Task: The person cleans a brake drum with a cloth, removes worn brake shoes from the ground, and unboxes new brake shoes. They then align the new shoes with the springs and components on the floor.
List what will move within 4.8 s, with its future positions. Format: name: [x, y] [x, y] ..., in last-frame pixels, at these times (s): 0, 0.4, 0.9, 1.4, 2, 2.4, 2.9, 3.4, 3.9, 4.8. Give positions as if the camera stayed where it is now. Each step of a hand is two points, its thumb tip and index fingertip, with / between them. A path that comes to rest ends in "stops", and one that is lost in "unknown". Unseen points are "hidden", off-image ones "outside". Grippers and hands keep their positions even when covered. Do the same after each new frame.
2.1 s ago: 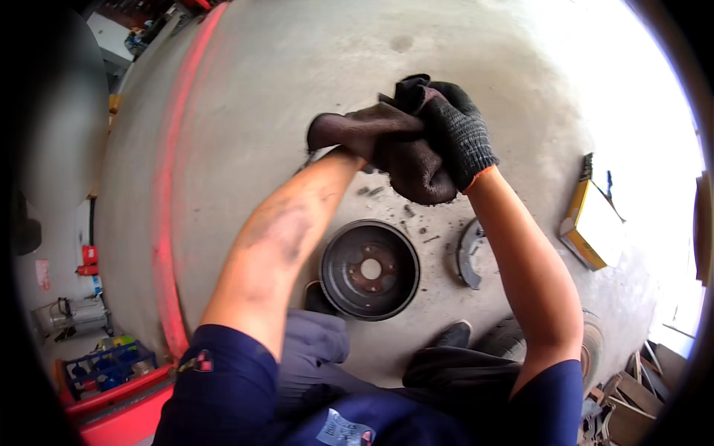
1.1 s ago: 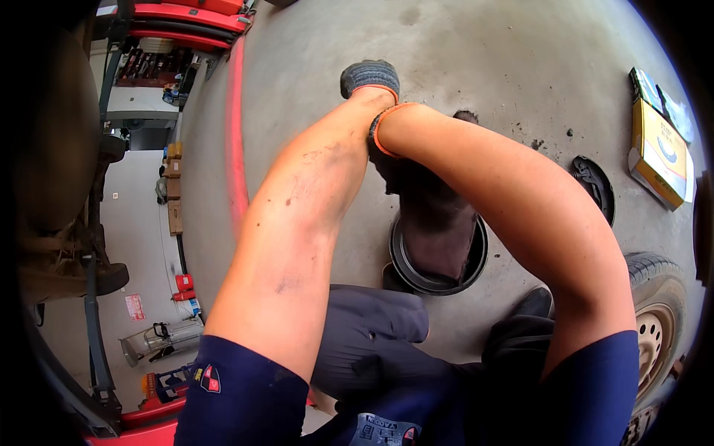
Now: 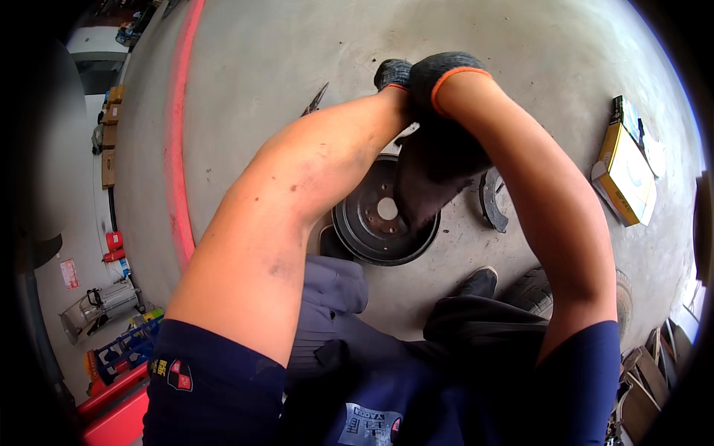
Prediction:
dark brown cloth: [437, 167] [375, 72] [279, 103] [286, 105] stops
worn brake shoe pair with spring: [493, 201] [493, 201] [493, 201] [529, 196] [525, 198] [528, 159] [493, 84] stops
long-nose pliers: [316, 100] [316, 100] [316, 100] [316, 100] [316, 100] [316, 100] [316, 100] [316, 100] [317, 111] [392, 105]
left hand: [413, 109]/[407, 101] [382, 33]/[397, 33] [294, 95]/[285, 75] [474, 197]/[462, 182] [474, 195]/[464, 192] [473, 151]/[463, 157] [449, 78]/[440, 83] [354, 182]/[348, 179] [315, 136]/[303, 117] [395, 121]/[382, 112]
right hand: [421, 104]/[427, 94] [399, 27]/[383, 26] [558, 185]/[561, 179] [569, 215]/[576, 216] [560, 211]/[562, 209] [568, 173]/[568, 172] [542, 107]/[549, 108] [424, 237]/[440, 243] [458, 237]/[464, 237] [521, 212]/[514, 212]

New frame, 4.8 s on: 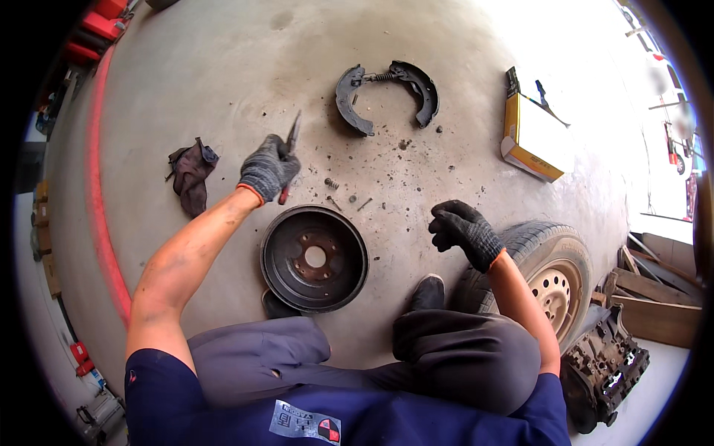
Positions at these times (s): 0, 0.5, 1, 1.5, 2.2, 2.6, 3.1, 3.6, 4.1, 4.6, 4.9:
long-nose pliers: [290, 151] [431, 190] [434, 195] stops
left hand: [298, 164]/[284, 158] [408, 215]/[401, 198] [421, 142]/[425, 111] outside unknown
right hand: [441, 212]/[435, 213] [433, 189]/[435, 180] [450, 120]/[426, 121] outside unknown

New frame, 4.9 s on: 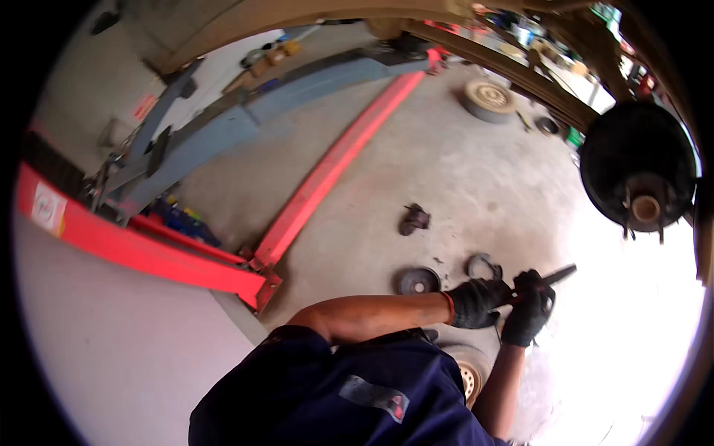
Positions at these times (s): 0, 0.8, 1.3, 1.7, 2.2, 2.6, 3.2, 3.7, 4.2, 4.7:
red-handled combination pliers: [541, 283] [496, 287] [448, 294] [444, 298] stops
black and orange screwdriver: [508, 305] [506, 315] [452, 294] [451, 311] stops
yellow-handled hammer: [524, 119] [524, 119] [524, 119] [524, 119] [524, 119] [524, 119] [524, 119] [524, 147] [510, 149] [492, 189]
left hand: [490, 313]/[505, 296] [483, 301]/[488, 312] [444, 305]/[442, 304] [438, 312]/[432, 308] [517, 225]/[516, 227] [521, 191]/[519, 194] [523, 155]/[522, 158] [522, 149]/[517, 150] [515, 185]/[514, 187] [515, 207]/[513, 207]
right hand: [526, 289]/[525, 280] [475, 302]/[486, 302] [482, 331]/[484, 328] [483, 324]/[482, 324] [533, 254]/[531, 254] [534, 204]/[534, 208] [520, 133]/[520, 132] [522, 161]/[522, 162] [504, 150]/[506, 155] [504, 184]/[501, 183]

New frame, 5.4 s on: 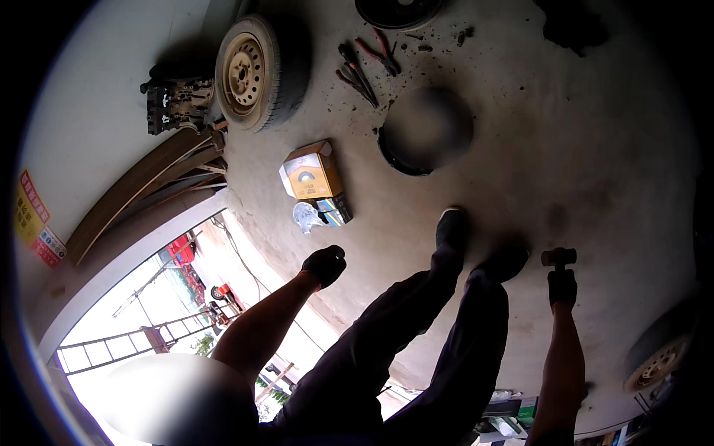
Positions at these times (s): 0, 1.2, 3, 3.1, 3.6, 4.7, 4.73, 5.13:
round brake drum: [398, 9] [398, 9] outside [402, 4] outside stops
yellow-handled hammer: [560, 271] [303, 191] [376, 175] stops
left hand: [334, 262]/[334, 260] outside [377, 23]/[384, 16] [379, 26]/[387, 20] outside [339, 180]/[348, 188] [338, 180]/[346, 188] [346, 161]/[354, 169]
right hand: [552, 273]/[556, 274] [296, 185]/[293, 189] [309, 212]/[315, 208] [306, 215]/[312, 211] [308, 215]/[313, 206] [315, 231]/[319, 224] [313, 231]/[317, 225] [316, 217]/[316, 226]

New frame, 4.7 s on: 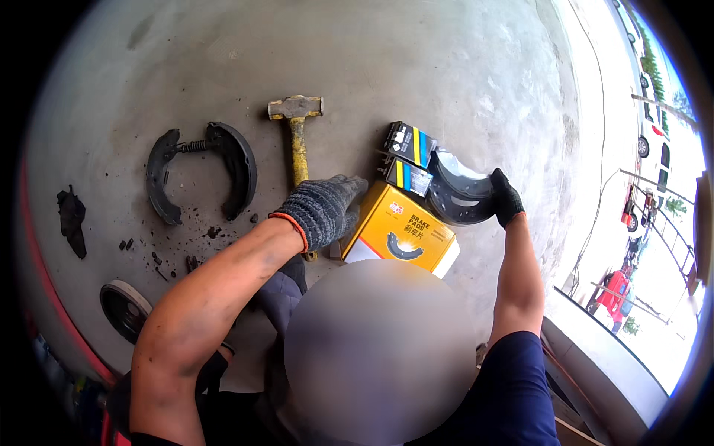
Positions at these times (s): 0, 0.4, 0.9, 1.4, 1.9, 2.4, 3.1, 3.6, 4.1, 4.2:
plastic-wrapped pack of brake shoes: [462, 191] [484, 220] [175, 224] [68, 360] [100, 405] [112, 389] hidden hidden [114, 310] [153, 264]
new curved brake shoe: hidden hidden hidden hidden hidden hidden [142, 418] [102, 334] [193, 251] [175, 267]
new curved brake shoe: hidden hidden hidden hidden hidden hidden [138, 421] [102, 331] hidden hidden
left hand: [349, 208]/[354, 184] [305, 223]/[310, 203] [110, 247]/[110, 183] [55, 327]/[47, 283] [71, 320]/[86, 276] [94, 308]/[98, 275] unknown
right hand: [494, 172]/[485, 175] [448, 186]/[468, 175] [258, 255]/[265, 187] [99, 366]/[33, 280] unknown

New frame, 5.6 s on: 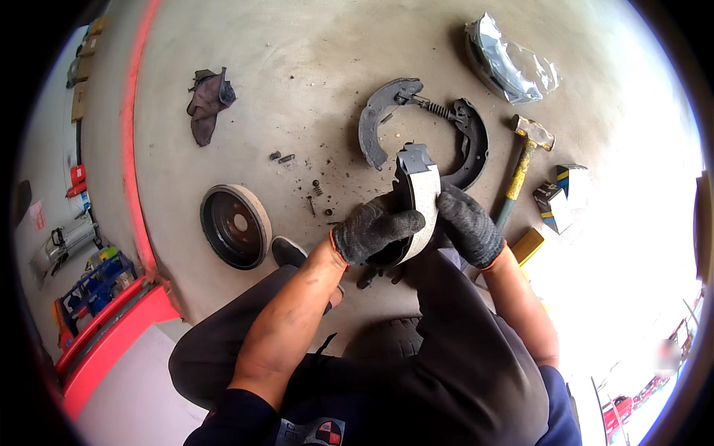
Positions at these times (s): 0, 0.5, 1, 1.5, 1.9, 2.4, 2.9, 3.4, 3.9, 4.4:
new curved brake shoe: [417, 203] [397, 230] [412, 179] [380, 165] [329, 115] [316, 78] [314, 88] [314, 88] [314, 88] [316, 77]
new curved brake shoe: hidden [413, 220] [435, 185] [434, 177] [483, 186] [481, 188] [474, 201] [441, 198] [408, 202] [501, 171]
left hand: [416, 219]/[431, 200] [414, 228]/[415, 210] [416, 224]/[412, 191] [388, 206]/[388, 186] [328, 154]/[314, 125] [313, 108]/[300, 79] [424, 211]/[429, 193] [424, 196]/[402, 153] [396, 181]/[380, 130] [311, 103]/[295, 81]
right hand: [441, 200]/[424, 187] [418, 200]/[419, 176] [444, 163]/[420, 165] [448, 188]/[427, 175] [498, 173]/[480, 154] [494, 176]/[474, 152] [499, 186]/[475, 173] [473, 201]/[437, 206] [429, 241]/[434, 187] [489, 211]/[495, 181]

